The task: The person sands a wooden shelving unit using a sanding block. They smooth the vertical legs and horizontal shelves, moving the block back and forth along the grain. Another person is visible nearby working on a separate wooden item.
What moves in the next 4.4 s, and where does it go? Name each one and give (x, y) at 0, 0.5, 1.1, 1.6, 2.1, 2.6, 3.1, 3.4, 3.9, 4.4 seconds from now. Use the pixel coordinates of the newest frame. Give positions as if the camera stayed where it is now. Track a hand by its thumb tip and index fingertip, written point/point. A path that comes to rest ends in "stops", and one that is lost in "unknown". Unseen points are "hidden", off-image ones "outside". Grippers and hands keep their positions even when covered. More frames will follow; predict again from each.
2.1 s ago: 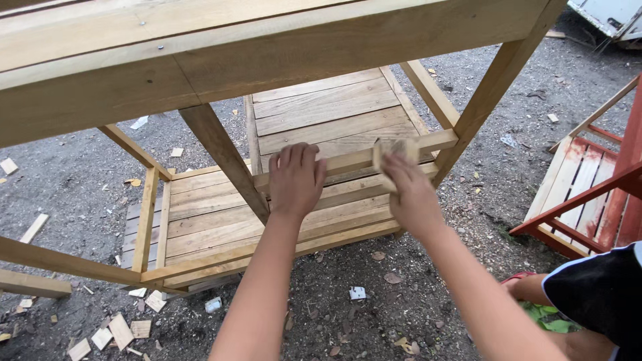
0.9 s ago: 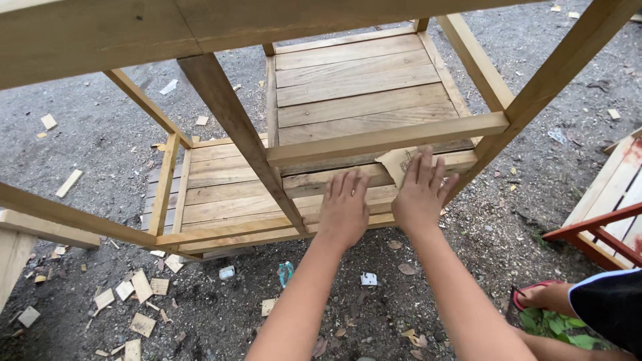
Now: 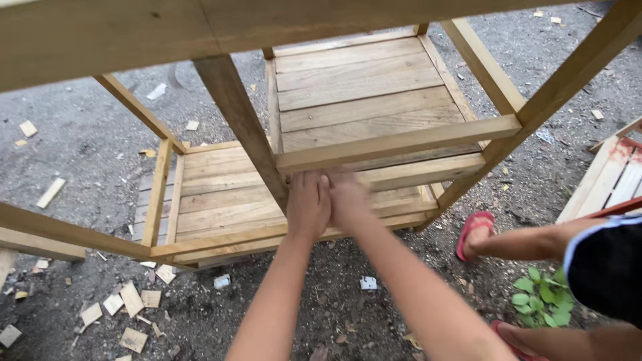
tan folded sandpaper: (352, 183) (416, 177) (445, 172) (451, 176) (434, 180) (444, 176) (421, 132) (447, 175) (422, 132) (435, 175)
left hand: (324, 179)/(315, 168) (348, 177)/(336, 169) (367, 159)/(354, 138) (358, 160)/(347, 137) (356, 162)/(344, 139) (354, 161)/(343, 139) (353, 160)/(342, 138) (353, 161)/(342, 138) (354, 163)/(342, 140) (376, 179)/(356, 165)
right hand: (352, 190)/(341, 163) (403, 186)/(401, 175) (427, 181)/(420, 144) (426, 182)/(424, 153) (423, 187)/(422, 154) (421, 181)/(417, 152) (421, 180)/(419, 145) (424, 183)/(418, 154) (419, 181)/(416, 146) (406, 182)/(396, 152)

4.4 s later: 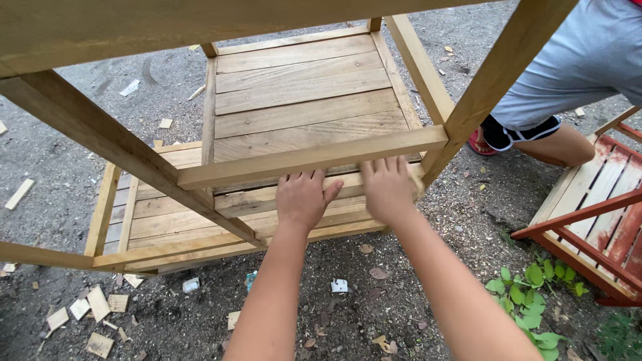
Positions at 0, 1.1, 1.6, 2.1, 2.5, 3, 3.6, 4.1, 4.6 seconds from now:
tan folded sandpaper: (403, 178) (377, 164) (399, 174) (406, 177) (394, 178) (401, 176) (391, 171) (362, 186) (346, 189)
left hand: (340, 183)/(322, 168) (331, 200)/(318, 163) (331, 200)/(318, 162) (331, 202)/(318, 165) (330, 201)/(316, 163) (329, 201)/(314, 164) (326, 201)/(312, 164) (323, 191)/(313, 159) (302, 203)/(294, 163)
right hand: (374, 186)/(364, 154) (358, 189)/(351, 157) (381, 181)/(380, 148) (386, 178)/(389, 146) (384, 183)/(386, 147) (387, 182)/(382, 150) (369, 182)/(372, 152) (339, 194)/(331, 159) (342, 183)/(338, 158)

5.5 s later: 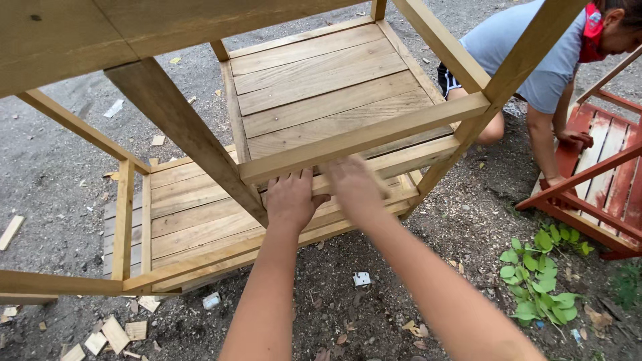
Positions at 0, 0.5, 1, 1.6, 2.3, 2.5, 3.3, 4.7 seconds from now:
tan folded sandpaper: (362, 178) (352, 175) (350, 175) (411, 153) (400, 153) (351, 172) (426, 147) (388, 185)
left hand: (329, 197)/(309, 166) (322, 194)/(308, 164) (323, 196)/(306, 165) (327, 199)/(303, 170) (326, 199)/(301, 165) (319, 195)/(302, 162) (329, 199)/(303, 170) (328, 202)/(301, 156)
right hand: (353, 178)/(343, 163) (359, 186)/(341, 156) (356, 183)/(347, 159) (387, 172)/(378, 146) (383, 164)/(383, 151) (347, 175)/(341, 160) (399, 160)/(392, 138) (377, 211)/(352, 157)

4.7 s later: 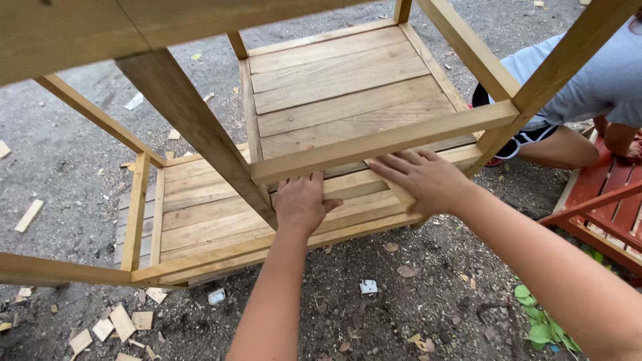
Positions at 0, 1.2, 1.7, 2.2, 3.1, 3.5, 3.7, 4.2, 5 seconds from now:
tan folded sandpaper: (405, 192) hidden (374, 127) (369, 122) (373, 115) (386, 116) (409, 147) (420, 152) (419, 147)
left hand: (343, 206)/(317, 158) (337, 204)/(322, 161) (337, 197)/(331, 159) (339, 197)/(330, 149) (336, 196)/(320, 160) (335, 196)/(318, 154) stops
right hand: (392, 218)/(369, 161) (351, 179)/(361, 145) (354, 172)/(363, 141) (350, 169)/(357, 141) (353, 162)/(360, 135) (371, 163)/(375, 138) (379, 165)/(384, 137) (394, 165)/(401, 136) (389, 146)/(407, 122)

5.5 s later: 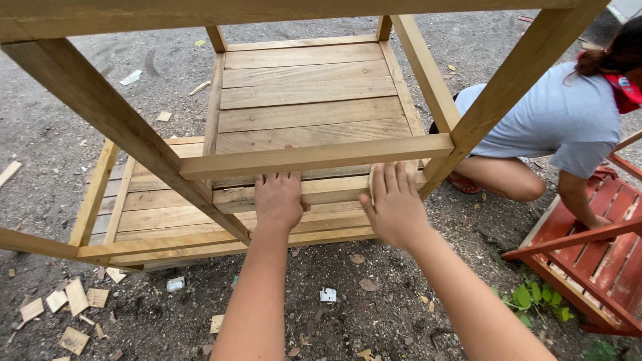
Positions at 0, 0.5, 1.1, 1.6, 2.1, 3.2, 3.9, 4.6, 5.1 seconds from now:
tan folded sandpaper: (391, 175) (390, 174) (391, 134) hidden hidden (392, 131) (394, 166) (412, 126) (404, 132)
left hand: (308, 208)/(292, 153) (316, 211)/(295, 153) (316, 210)/(292, 152) (313, 208)/(291, 161) (313, 208)/(292, 167) stops
right hand: (364, 178)/(381, 148) (366, 176)/(378, 148) (370, 170)/(379, 144) (363, 173)/(375, 147) (366, 174)/(379, 147) (369, 172)/(380, 146) (365, 174)/(379, 146) (372, 153)/(383, 136) (364, 159)/(385, 133)

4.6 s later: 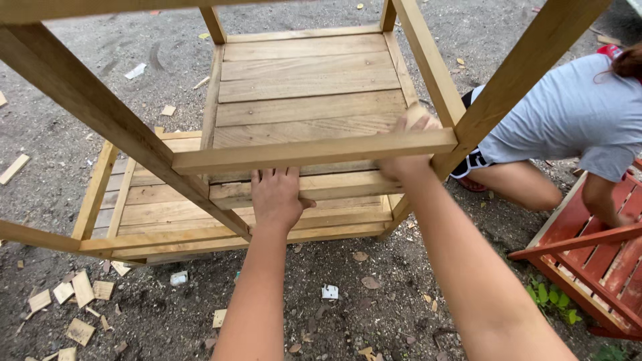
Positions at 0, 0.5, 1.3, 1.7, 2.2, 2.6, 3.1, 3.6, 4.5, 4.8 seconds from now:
tan folded sandpaper: (418, 120) (410, 127) (357, 121) (345, 125) (330, 130) hidden hidden hidden hidden (332, 129)
left hand: (315, 205)/(294, 160) (316, 206)/(295, 163) (317, 204)/(297, 158) (316, 202)/(299, 158) (315, 203)/(299, 159) (312, 201)/(300, 157) (315, 199)/(300, 155) (317, 199)/(297, 153) (318, 193)/(306, 153) (318, 195)/(305, 156)
right hand: (377, 148)/(389, 131) (369, 154)/(390, 128) (333, 167)/(340, 140) (315, 182)/(324, 150) (310, 175)/(316, 150) (314, 184)/(321, 155) (312, 182)/(318, 156) (320, 164)/(325, 141) (316, 178)/(321, 147) (312, 169)/(321, 139)

